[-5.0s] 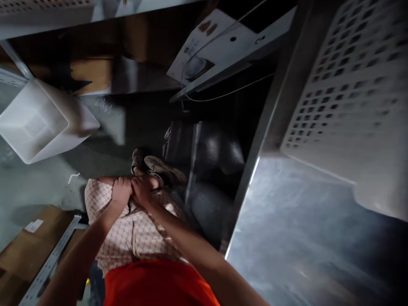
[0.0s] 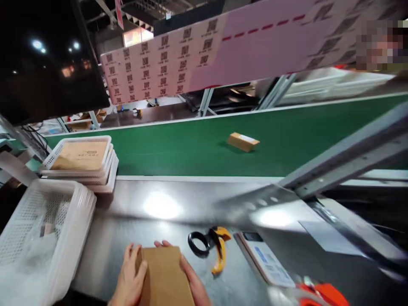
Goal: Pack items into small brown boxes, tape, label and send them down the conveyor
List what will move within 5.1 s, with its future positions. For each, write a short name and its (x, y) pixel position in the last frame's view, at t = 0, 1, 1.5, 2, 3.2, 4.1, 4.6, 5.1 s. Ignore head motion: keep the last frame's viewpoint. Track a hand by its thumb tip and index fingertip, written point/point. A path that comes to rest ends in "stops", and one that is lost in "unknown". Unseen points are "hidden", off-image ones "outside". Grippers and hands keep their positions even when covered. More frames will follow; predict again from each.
small brown cardboard box: (163, 276) (138, 280) (147, 262) (145, 269) (116, 258) (122, 274) (129, 283) (124, 281)
orange tape dispenser: (316, 296) (316, 296) outside (224, 292) (150, 272) (136, 269) (128, 269) (126, 267)
left hand: (141, 261)/(138, 244) (127, 239)/(131, 233) (132, 258)/(137, 244) (136, 263)/(141, 246) (133, 249)/(137, 262) (124, 252)/(126, 260) (131, 264)/(132, 267) (136, 290)/(140, 260)
right hand: (179, 251)/(163, 241) (150, 245)/(139, 242) outside outside/(210, 269) (170, 287)/(148, 264) (156, 286)/(141, 265) (146, 280)/(136, 265) (140, 279)/(134, 265)

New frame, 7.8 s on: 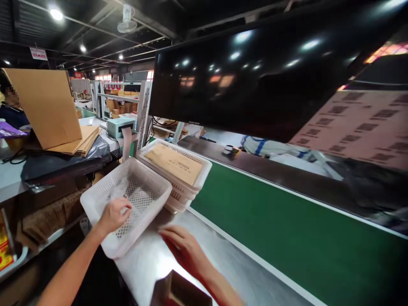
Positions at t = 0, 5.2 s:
bubble wrap pouch with small item: (127, 208) (187, 299)
left hand: (132, 220)/(133, 219) (196, 288)/(187, 280)
right hand: (164, 236)/(155, 232) outside/(273, 302)

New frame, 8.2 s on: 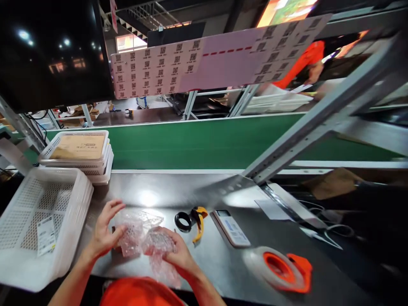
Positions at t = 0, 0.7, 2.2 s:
bubble wrap pouch with small item: (162, 255) (159, 255) (156, 234)
clear bubble wrap pouch: (133, 231) (126, 230) (142, 208)
left hand: (127, 224)/(126, 206) (118, 209)/(113, 220) (138, 223)/(145, 224)
right hand: (154, 255)/(151, 242) (158, 249)/(153, 234) (150, 217)/(149, 209)

